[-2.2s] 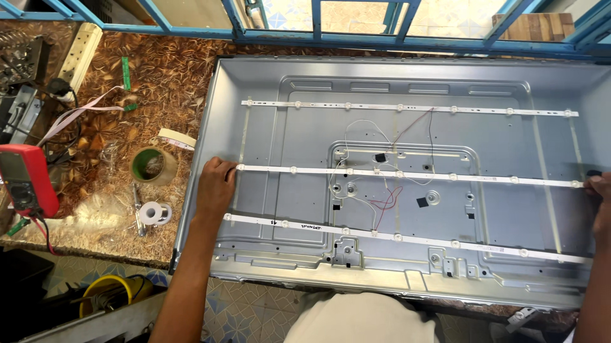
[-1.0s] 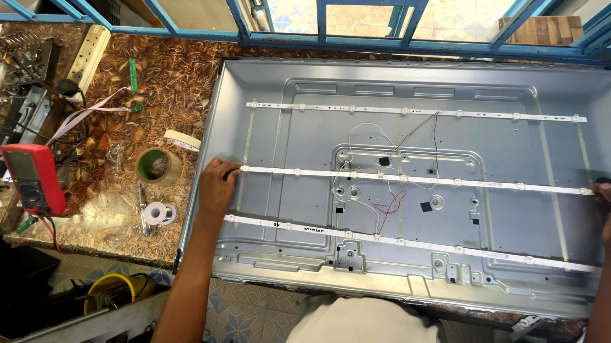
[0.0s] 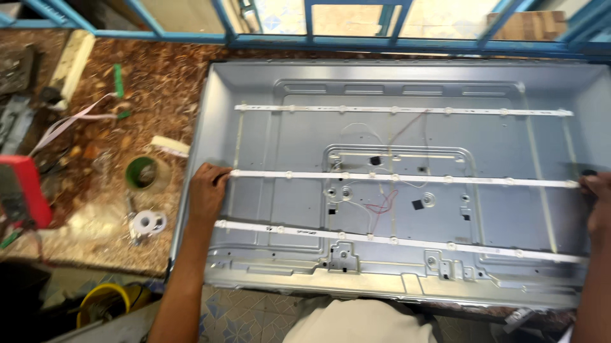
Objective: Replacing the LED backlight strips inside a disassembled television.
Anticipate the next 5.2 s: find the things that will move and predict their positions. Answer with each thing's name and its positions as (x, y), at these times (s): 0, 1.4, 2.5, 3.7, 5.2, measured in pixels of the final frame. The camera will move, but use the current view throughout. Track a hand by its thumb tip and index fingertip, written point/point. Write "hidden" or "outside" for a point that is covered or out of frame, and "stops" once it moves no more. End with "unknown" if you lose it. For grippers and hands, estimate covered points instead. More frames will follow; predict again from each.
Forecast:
small black square of tape: (589, 172) (592, 169) (525, 187) stops
left hand: (226, 176)/(231, 169) (232, 174)/(233, 165) (231, 177)/(235, 170) (232, 178)/(233, 175) (300, 177)/(302, 174)
right hand: (587, 177)/(597, 173) (594, 174)/(603, 172) (528, 193)/(529, 192) (529, 193)/(528, 193) (528, 191)/(530, 186)

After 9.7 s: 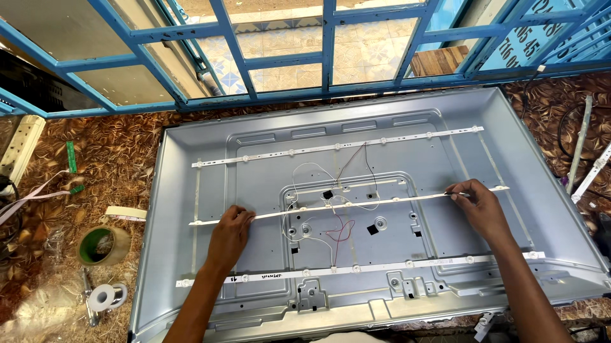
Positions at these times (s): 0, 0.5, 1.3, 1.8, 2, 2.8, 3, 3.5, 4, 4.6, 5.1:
white LED backlight strip: (348, 205) (348, 204) (348, 201) (348, 197) (346, 198) (341, 197) (339, 196) (327, 200) stops
small black square of tape: (451, 193) (451, 194) (451, 188) (448, 188) (445, 188) (242, 191) (202, 195) (197, 201) (195, 201) (190, 207) (179, 215)
left hand: (250, 217)/(254, 216) (251, 218)/(254, 216) (244, 211)/(248, 207) (247, 215)/(251, 210) (248, 216)/(251, 211) (245, 233)/(249, 219) (238, 237)/(246, 222) (212, 229)/(219, 227) (179, 228)/(183, 219) (180, 235)/(182, 222) (183, 241)/(183, 223)
right hand: (454, 195)/(454, 195) (455, 196)/(455, 196) (451, 191)/(453, 187) (447, 194)/(449, 190) (447, 193)/(448, 190) (245, 191)/(246, 188) (206, 196)/(206, 193) (201, 201)/(201, 198) (197, 201)/(197, 199) (194, 205)/(190, 202) (180, 211)/(182, 210)

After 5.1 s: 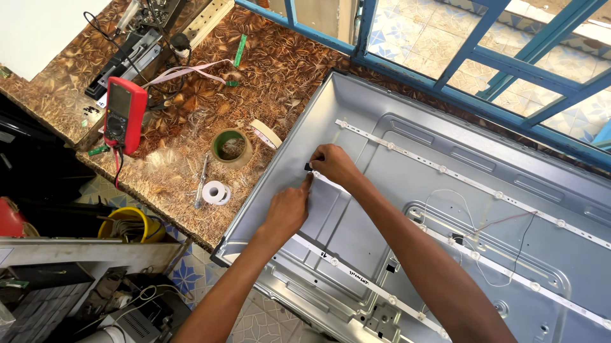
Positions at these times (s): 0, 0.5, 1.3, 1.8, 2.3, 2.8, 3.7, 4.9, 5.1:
roll of clear packing tape with green core: (232, 148) (232, 148) (246, 147) outside outside (270, 307) (273, 276) (291, 243) (289, 245)
small black square of tape: (308, 167) (311, 156) (317, 157) stops
left hand: (304, 195)/(309, 177) (304, 198)/(309, 177) (249, 167)/(243, 167) outside outside (232, 308)/(249, 311) (245, 246)/(262, 265) (244, 221)/(257, 217) (245, 224)/(248, 227)
right hand: (312, 164)/(312, 163) (314, 157)/(318, 154) (387, 254)/(380, 245) outside/(496, 335) outside/(385, 335) (273, 299)/(253, 285) (281, 276)/(280, 257) (258, 258)/(252, 248) (258, 259)/(253, 249)

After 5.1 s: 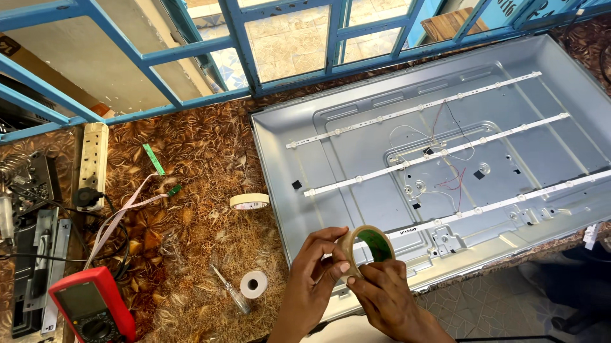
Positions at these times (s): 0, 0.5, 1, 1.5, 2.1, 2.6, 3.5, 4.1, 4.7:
left hand: (346, 262)/(347, 263) (346, 263)/(346, 265) (345, 262)/(347, 263) (348, 258)/(350, 260) (353, 258)/(353, 258) (349, 258)/(350, 261) (345, 253)/(353, 246) (339, 246)/(343, 241) (338, 248)/(338, 243)
right hand: (357, 286)/(353, 280) (355, 284)/(355, 278) (356, 284)/(355, 275) (360, 283)/(355, 273) (363, 286)/(356, 276) (362, 284)/(356, 273) (363, 285)/(370, 278) (357, 282)/(356, 270) (355, 277)/(357, 259)

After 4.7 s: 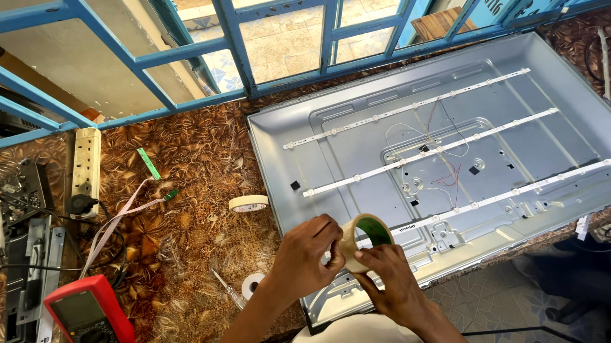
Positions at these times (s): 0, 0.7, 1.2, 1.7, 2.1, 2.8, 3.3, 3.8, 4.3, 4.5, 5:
roll of clear packing tape with green core: (366, 242) (368, 242) (363, 243) (379, 239) (375, 240) (365, 249) (372, 252) (375, 255) (350, 245) (348, 247) (376, 263)
left hand: (338, 245)/(338, 241) (344, 240)/(345, 236) (339, 246)/(341, 248) (275, 207)/(267, 209) (208, 247)/(207, 255) (340, 257)/(340, 234) (356, 262)/(353, 253) (363, 271)/(357, 268) (342, 265)/(354, 237) (351, 270)/(356, 235) (374, 290)/(380, 269)
right hand: (355, 274)/(357, 256) (361, 276)/(367, 252) (353, 275)/(365, 231) (370, 266)/(394, 221) (366, 269)/(390, 222) (357, 279)/(376, 256) (360, 280)/(369, 265) (364, 281)/(379, 276) (345, 289)/(349, 274) (388, 264)/(408, 228) (403, 235)/(368, 230)

